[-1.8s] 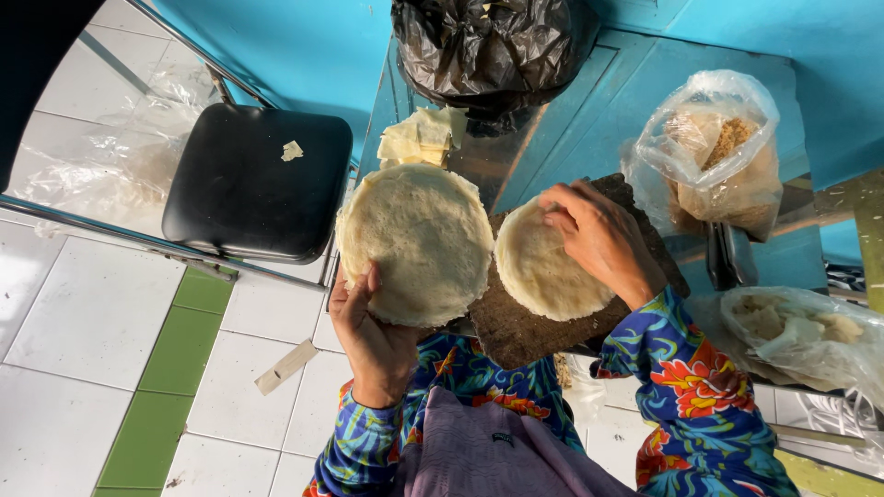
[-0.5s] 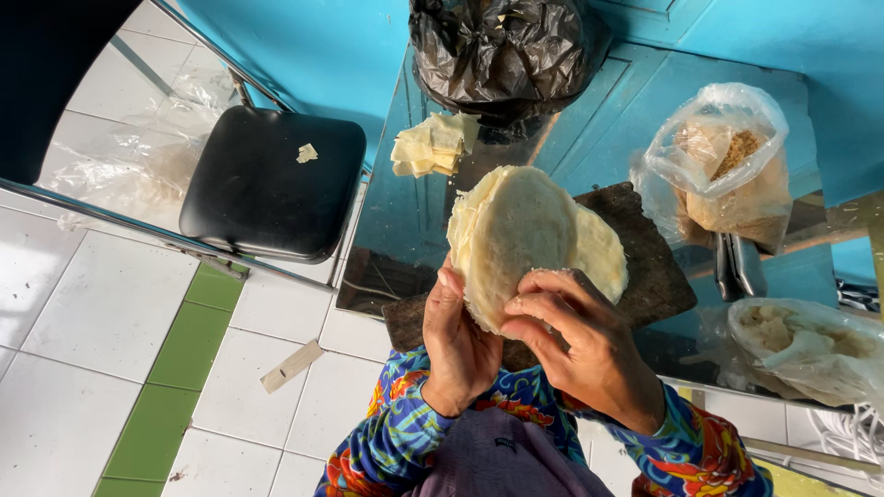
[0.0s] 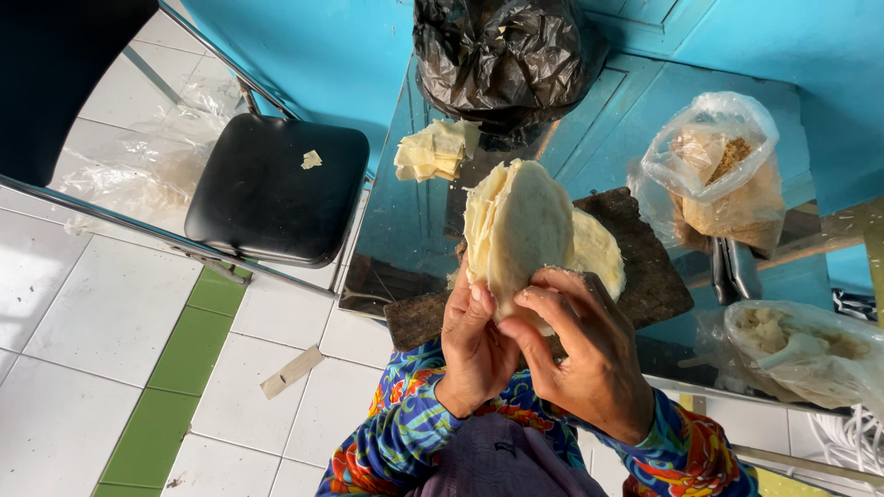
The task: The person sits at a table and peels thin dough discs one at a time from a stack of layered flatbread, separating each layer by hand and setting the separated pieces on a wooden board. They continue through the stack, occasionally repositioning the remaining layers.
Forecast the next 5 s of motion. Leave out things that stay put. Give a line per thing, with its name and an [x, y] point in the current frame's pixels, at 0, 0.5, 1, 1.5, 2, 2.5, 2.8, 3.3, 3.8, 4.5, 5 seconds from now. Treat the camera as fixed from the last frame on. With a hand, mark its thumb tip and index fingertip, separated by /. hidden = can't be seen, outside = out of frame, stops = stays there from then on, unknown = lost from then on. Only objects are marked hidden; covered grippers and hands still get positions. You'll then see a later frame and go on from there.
stack of layered flatbread: [518, 237] [515, 250] [527, 257] [523, 254] [513, 256] [524, 265] [518, 259] [487, 263] [389, 236] [443, 242] [515, 255]
thin dough disc: hidden [538, 228] [541, 241] [546, 235] [541, 234] [550, 237] [552, 247] [624, 238] [593, 233] [564, 263] [553, 259]
left hand: [477, 285]/[489, 230] [491, 285]/[492, 231] [498, 276]/[494, 232] [522, 297]/[503, 235] [508, 285]/[486, 232] [503, 274]/[500, 240] [493, 273]/[488, 240] [439, 270]/[450, 263] [333, 264]/[343, 231] [395, 256]/[409, 235] [470, 264]/[488, 232]
right hand: [512, 325]/[523, 294] [549, 287]/[548, 276] [549, 294]/[547, 275] [541, 300]/[546, 274] [532, 293]/[534, 272] [555, 272]/[557, 258] [571, 259]/[573, 237] [684, 205]/[683, 199] [652, 209]/[646, 200] [586, 247]/[601, 215] [534, 292]/[534, 289]

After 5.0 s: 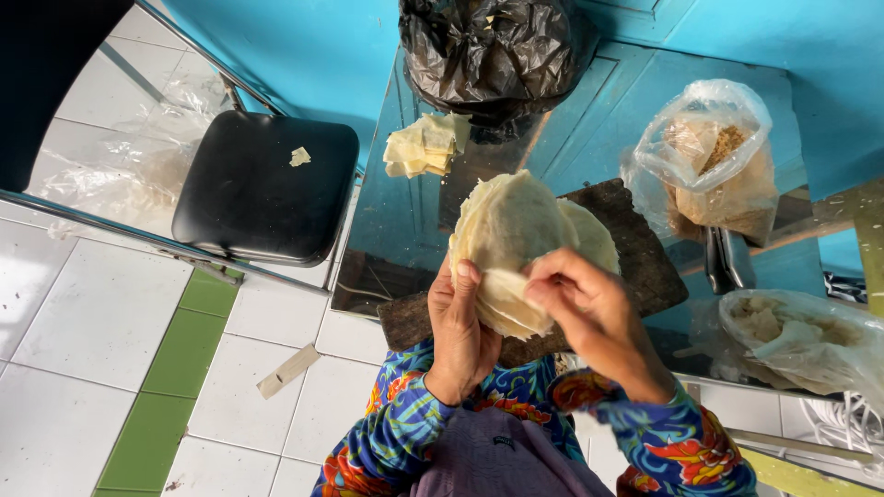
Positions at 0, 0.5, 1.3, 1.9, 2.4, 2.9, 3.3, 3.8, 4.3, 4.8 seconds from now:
stack of layered flatbread: [508, 251] [517, 255] [524, 273] [403, 262] [375, 246] [373, 247] [389, 244] [391, 241] [392, 246] [448, 244]
thin dough disc: [522, 255] [536, 254] [582, 256] [691, 227] [529, 270] [669, 249] [581, 246] [624, 227] [555, 254] [561, 252]
left hand: [463, 262]/[481, 228] [473, 262]/[488, 230] [477, 270]/[493, 243] [340, 277]/[362, 256] [303, 270]/[324, 240] [304, 264]/[326, 238] [317, 261]/[344, 237] [318, 254]/[343, 239] [321, 260]/[346, 251] [391, 253]/[411, 238]
right hand: [528, 289]/[528, 285] [539, 272]/[536, 250] [579, 235]/[580, 227] [695, 191]/[691, 185] [530, 249]/[525, 241] [682, 221]/[673, 210] [595, 212]/[605, 215] [647, 200]/[638, 188] [574, 237]/[579, 223] [572, 261]/[573, 236]

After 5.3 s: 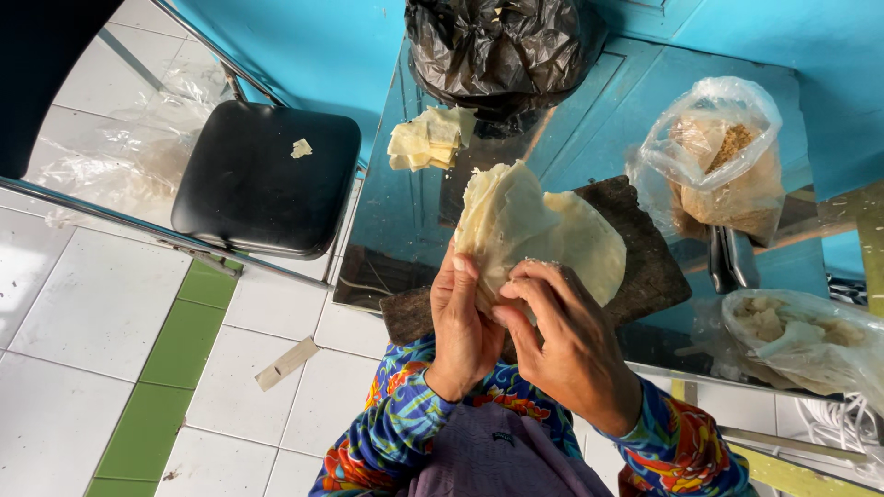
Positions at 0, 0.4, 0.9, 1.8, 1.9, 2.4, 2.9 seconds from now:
stack of layered flatbread: [500, 235] [512, 251] [466, 246] [411, 238] [415, 238] [509, 242] [504, 240]
thin dough disc: hidden [540, 261] [630, 231] [559, 254] [559, 253] [582, 240] [582, 240]
left hand: [458, 255]/[480, 218] [459, 258]/[480, 224] [400, 255]/[427, 231] [338, 257]/[366, 228] [346, 256]/[375, 228] [449, 257]/[483, 223] [466, 256]/[479, 210]
right hand: [505, 309]/[508, 292] [560, 264]/[560, 257] [674, 209]/[667, 200] [590, 220]/[591, 211] [591, 219]/[597, 203] [499, 316]/[512, 287] [531, 293]/[535, 278]

